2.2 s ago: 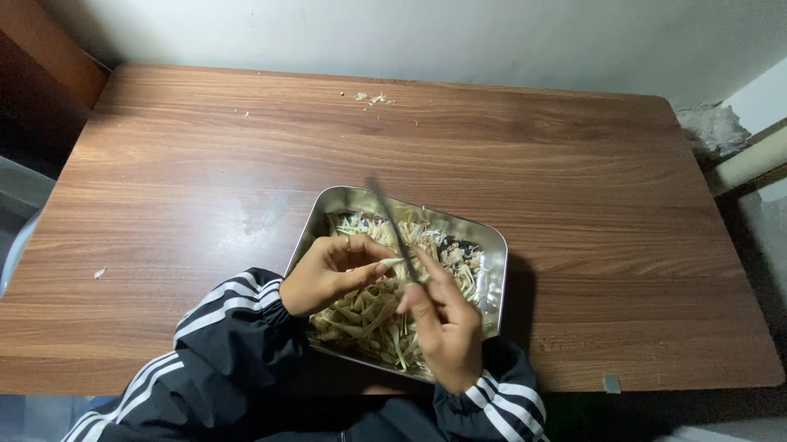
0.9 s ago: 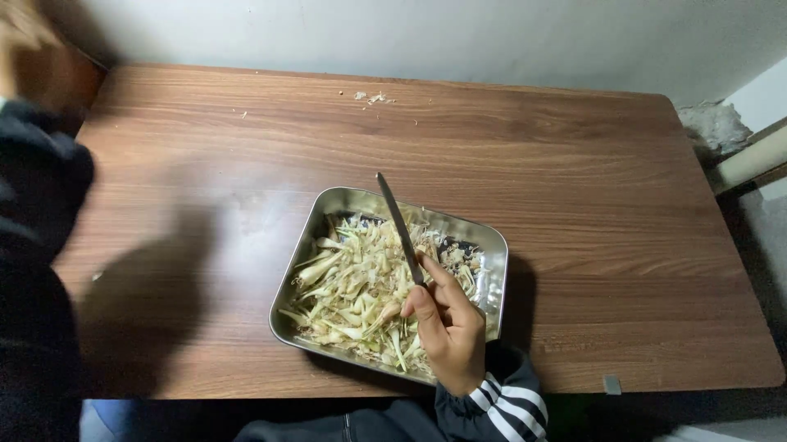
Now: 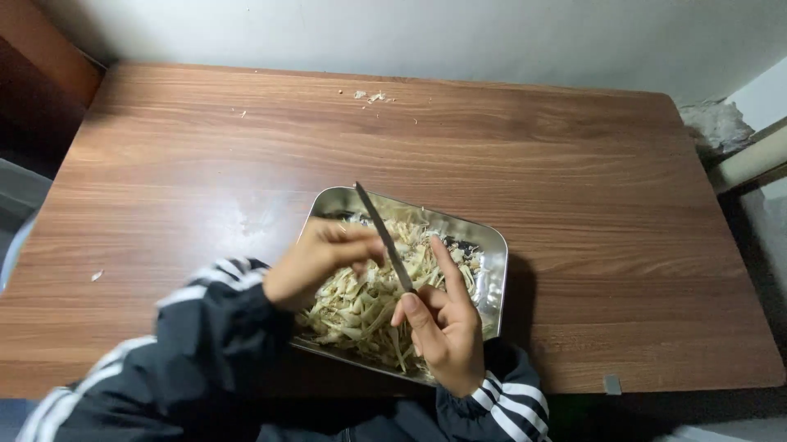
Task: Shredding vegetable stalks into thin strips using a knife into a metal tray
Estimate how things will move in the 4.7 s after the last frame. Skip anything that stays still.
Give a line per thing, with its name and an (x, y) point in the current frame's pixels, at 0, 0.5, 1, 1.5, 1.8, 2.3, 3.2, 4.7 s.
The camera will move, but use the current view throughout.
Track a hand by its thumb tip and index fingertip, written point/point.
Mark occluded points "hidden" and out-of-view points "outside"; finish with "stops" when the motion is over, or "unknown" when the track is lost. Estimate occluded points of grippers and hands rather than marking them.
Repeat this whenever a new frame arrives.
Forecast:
left hand: (377, 247)/(389, 247) (387, 261)/(396, 258) (385, 273)/(397, 257) (386, 270)/(397, 266) (386, 271)/(397, 267) (385, 273)/(399, 257) stops
right hand: (408, 298)/(438, 238) (411, 288)/(433, 238) (395, 297)/(423, 239) (402, 293)/(412, 247) (402, 294)/(430, 240) (396, 298)/(410, 248) (417, 295)/(421, 258) (399, 298)/(411, 246)

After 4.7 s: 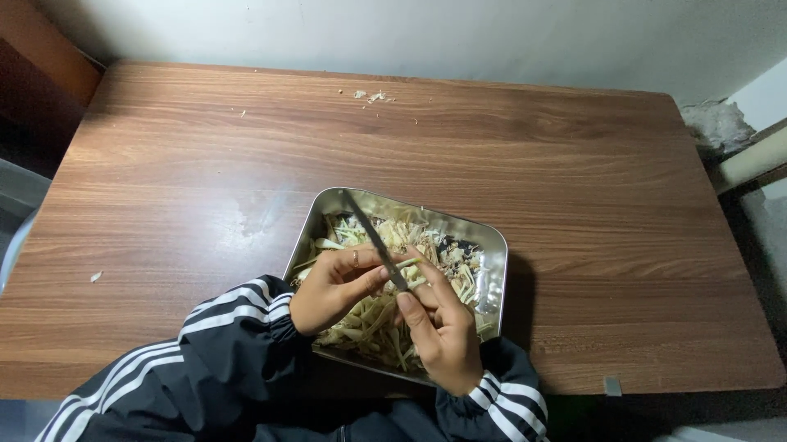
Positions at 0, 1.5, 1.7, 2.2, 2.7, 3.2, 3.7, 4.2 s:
small metal knife: (384, 253) (390, 252) (410, 245) (395, 252) (400, 250) (419, 242) (411, 247) (358, 275)
pale green vegetable stalk: (400, 265) (400, 267) (401, 266) (399, 265) (394, 262) (397, 261) (394, 256) (371, 241)
left hand: (387, 276)/(404, 260) (390, 278)/(402, 276) (390, 277)/(406, 263) (388, 275)/(402, 266) (379, 269)/(400, 253) (381, 267)/(404, 255) (375, 259)/(398, 252) (365, 248)/(381, 233)
right hand: (400, 298)/(413, 246) (405, 296)/(418, 245) (421, 293)/(428, 247) (410, 296)/(428, 243) (414, 297)/(419, 253) (428, 287)/(428, 245) (428, 289)/(435, 238) (383, 318)/(372, 277)

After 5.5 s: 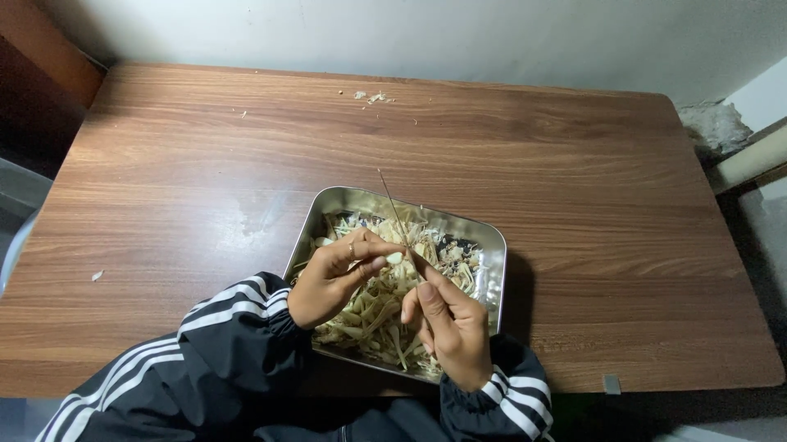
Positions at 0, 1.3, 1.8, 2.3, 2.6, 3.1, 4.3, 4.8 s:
small metal knife: (407, 244) (408, 244) (412, 239) (412, 239) (377, 265) (404, 241) (384, 253) (399, 242)
right hand: (424, 289)/(409, 253) (422, 293)/(415, 257) (424, 287)/(418, 249) (424, 288)/(418, 250) (393, 298)/(401, 244) (415, 284)/(416, 246) (402, 296)/(398, 254) (412, 291)/(416, 248)

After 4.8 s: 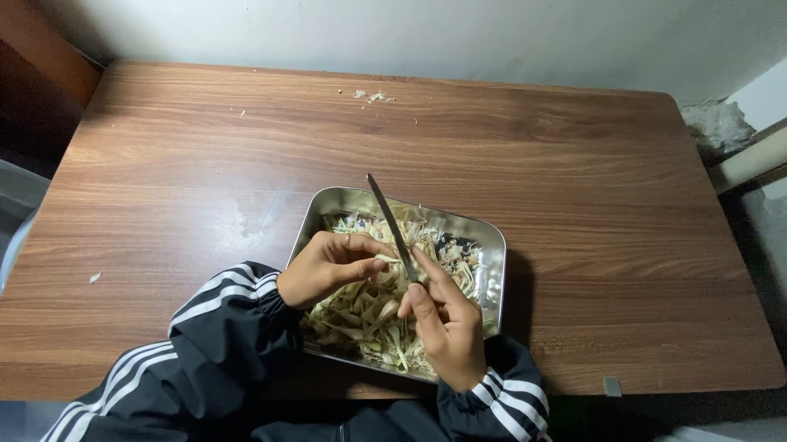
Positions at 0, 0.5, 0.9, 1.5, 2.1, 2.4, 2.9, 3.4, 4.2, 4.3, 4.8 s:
small metal knife: (400, 242) (367, 267) (373, 259) (371, 261) (390, 250) (384, 252) (396, 246) (393, 251) (385, 251) (381, 252) (388, 248)
left hand: (379, 269)/(392, 256) (373, 256)/(393, 224) (376, 276)/(401, 248) (373, 275)/(396, 253) (375, 268)/(389, 254) (376, 263)/(388, 262) (376, 266)/(393, 254) (380, 270)/(393, 257) (378, 265)/(392, 264) (378, 270)/(391, 261) (375, 266)/(382, 252)
right hand: (412, 291)/(416, 247) (386, 307)/(383, 267) (393, 298)/(404, 246) (392, 300)/(402, 245) (409, 296)/(401, 256) (404, 297)/(398, 254) (412, 292)/(409, 249) (408, 293)/(415, 243) (403, 294)/(408, 244) (399, 296)/(399, 250) (406, 294)/(398, 258)

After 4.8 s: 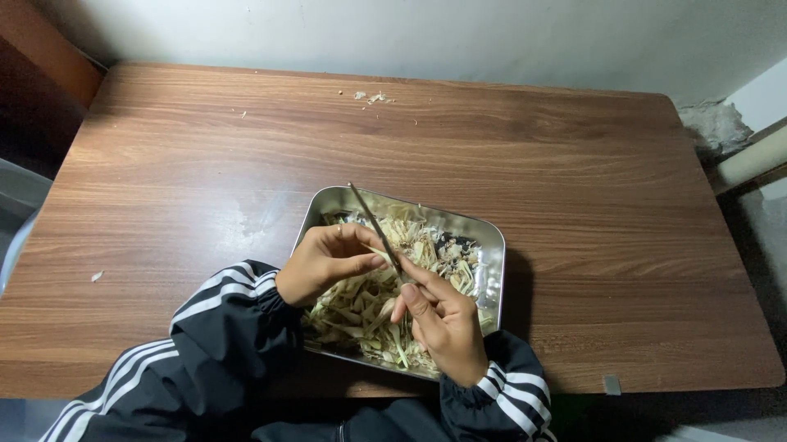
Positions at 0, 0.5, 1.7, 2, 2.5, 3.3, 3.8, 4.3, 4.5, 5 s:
small metal knife: (387, 247) (369, 259) (422, 228) (390, 246) (397, 245) (410, 241) (385, 253) (375, 256) (405, 242) (409, 240)
left hand: (375, 265)/(382, 251) (369, 266)/(387, 249) (381, 265)/(398, 248) (370, 250)/(390, 249) (375, 259)/(395, 248) (375, 258)/(397, 249) (378, 268)/(390, 266) (373, 269)/(388, 261) (378, 268)/(395, 256) (378, 269)/(396, 252)
right hand: (406, 292)/(398, 256) (392, 297)/(410, 237) (432, 277)/(428, 244) (409, 288)/(431, 230) (416, 287)/(430, 232) (423, 285)/(428, 240) (401, 293)/(422, 235) (396, 298)/(407, 242) (419, 290)/(416, 251) (422, 289)/(423, 248)

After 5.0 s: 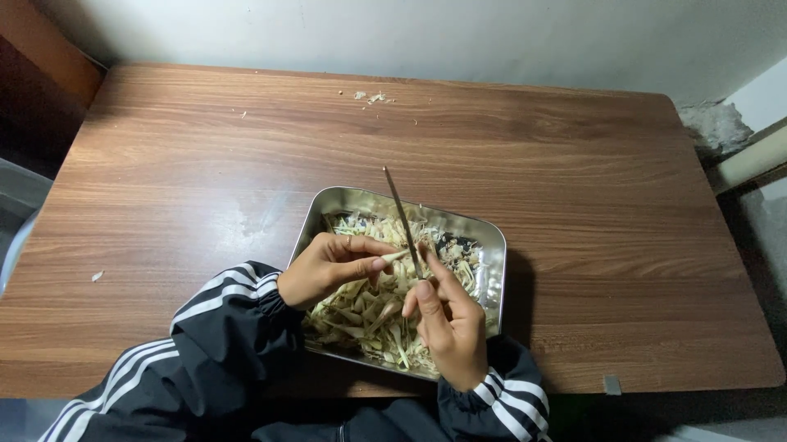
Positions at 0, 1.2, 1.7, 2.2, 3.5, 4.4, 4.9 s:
small metal knife: (409, 239) (404, 244) (401, 245) (423, 235) (405, 243) (400, 244) (377, 254)
right hand: (423, 289)/(424, 247) (418, 290)/(415, 251) (415, 291)/(413, 253) (429, 286)/(431, 244) (416, 291)/(416, 251) (415, 291)/(429, 238) (395, 294)/(411, 237)

